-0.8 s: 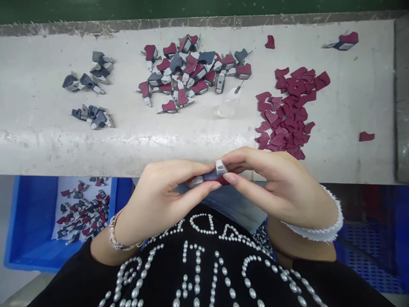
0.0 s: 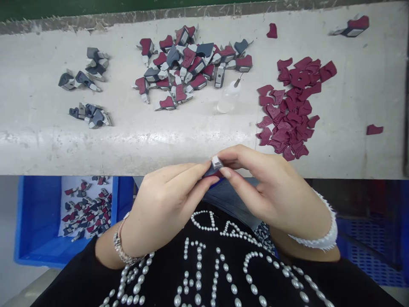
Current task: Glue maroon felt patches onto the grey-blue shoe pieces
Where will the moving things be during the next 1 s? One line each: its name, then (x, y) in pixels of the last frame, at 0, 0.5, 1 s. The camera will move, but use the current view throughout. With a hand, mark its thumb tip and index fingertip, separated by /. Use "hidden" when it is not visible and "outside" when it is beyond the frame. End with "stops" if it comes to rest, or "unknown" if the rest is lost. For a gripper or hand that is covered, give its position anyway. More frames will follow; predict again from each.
grey-blue shoe piece with maroon patch: (214, 167) (216, 170) (210, 178)
left hand: (214, 180)/(221, 170) (212, 181)/(213, 162) (209, 185)/(215, 176)
right hand: (224, 170)/(214, 166) (231, 178)/(206, 160) (221, 182)/(219, 186)

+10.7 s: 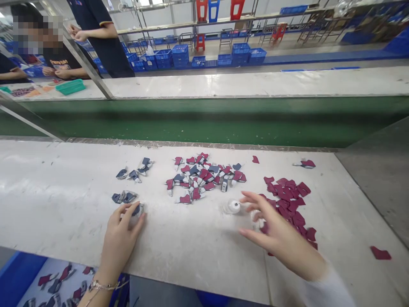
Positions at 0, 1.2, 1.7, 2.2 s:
grey-blue shoe piece: (137, 211) (216, 219) (216, 212) (221, 219)
clear plastic glue bottle: (231, 208) (256, 207) (271, 206) (272, 227)
left hand: (143, 215)/(140, 203) (224, 231)/(230, 207) (224, 221)/(216, 210) (222, 235)/(220, 215)
right hand: (240, 223)/(240, 200) (261, 209)/(247, 203) (284, 218)/(260, 203) (253, 238)/(249, 214)

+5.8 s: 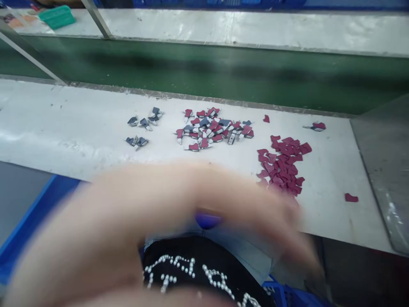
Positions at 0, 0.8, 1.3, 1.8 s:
grey-blue shoe piece: hidden (207, 170) (209, 176) (220, 175)
clear plastic glue bottle: hidden (229, 181) (233, 186) (283, 182)

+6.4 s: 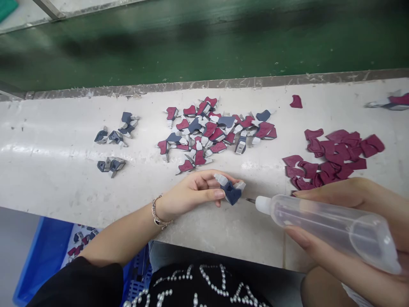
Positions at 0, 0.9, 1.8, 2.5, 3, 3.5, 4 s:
grey-blue shoe piece: (231, 192) (232, 200) (233, 202) (234, 201) (234, 201) (233, 197) (236, 199)
left hand: (227, 192)/(238, 183) (228, 202)/(237, 196) (229, 203)/(240, 199) (230, 202)/(241, 197) (229, 201)/(240, 196) (229, 197)/(240, 191) (229, 203)/(238, 193)

